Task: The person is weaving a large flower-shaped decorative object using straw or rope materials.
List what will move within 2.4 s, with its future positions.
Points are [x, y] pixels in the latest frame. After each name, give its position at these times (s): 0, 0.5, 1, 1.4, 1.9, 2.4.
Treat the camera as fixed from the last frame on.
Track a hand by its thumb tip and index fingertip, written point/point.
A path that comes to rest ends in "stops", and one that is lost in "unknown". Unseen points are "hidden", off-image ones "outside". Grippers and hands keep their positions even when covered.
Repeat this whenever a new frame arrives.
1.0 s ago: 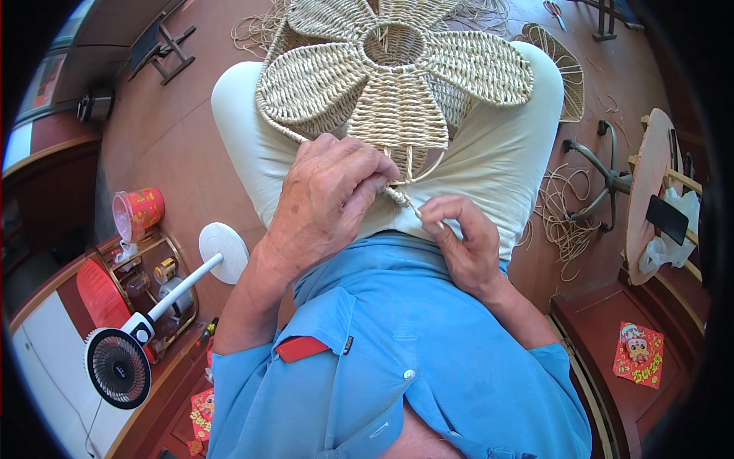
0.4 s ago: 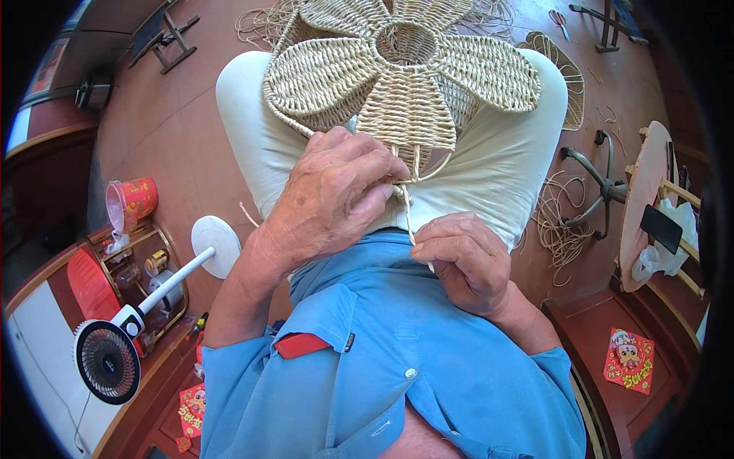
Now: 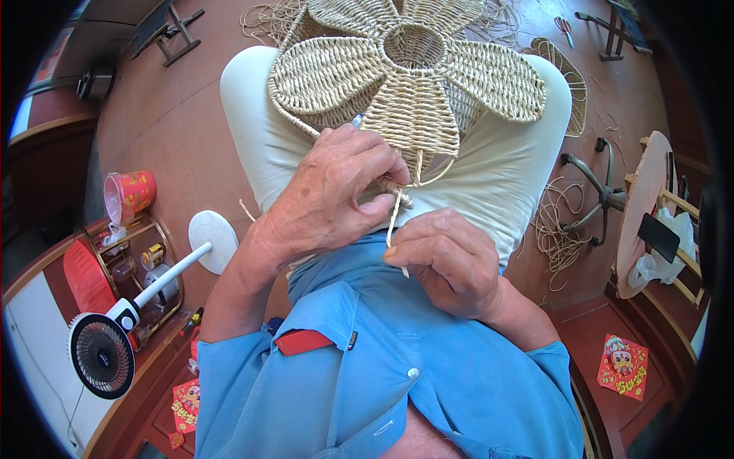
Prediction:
straw rope strand: [392, 224] [433, 178] [412, 159] [412, 182] [415, 205] [444, 187]
left hand: [381, 194]/[393, 178] [398, 186]/[397, 176] [395, 189]/[400, 178] [389, 188]/[400, 180] [396, 200]/[397, 181] [399, 185]/[397, 175]
right hand: [398, 253]/[396, 254] [453, 185]/[460, 158] [424, 182]/[409, 167] [420, 190]/[409, 192] [418, 210]/[418, 199] [447, 190]/[449, 184]

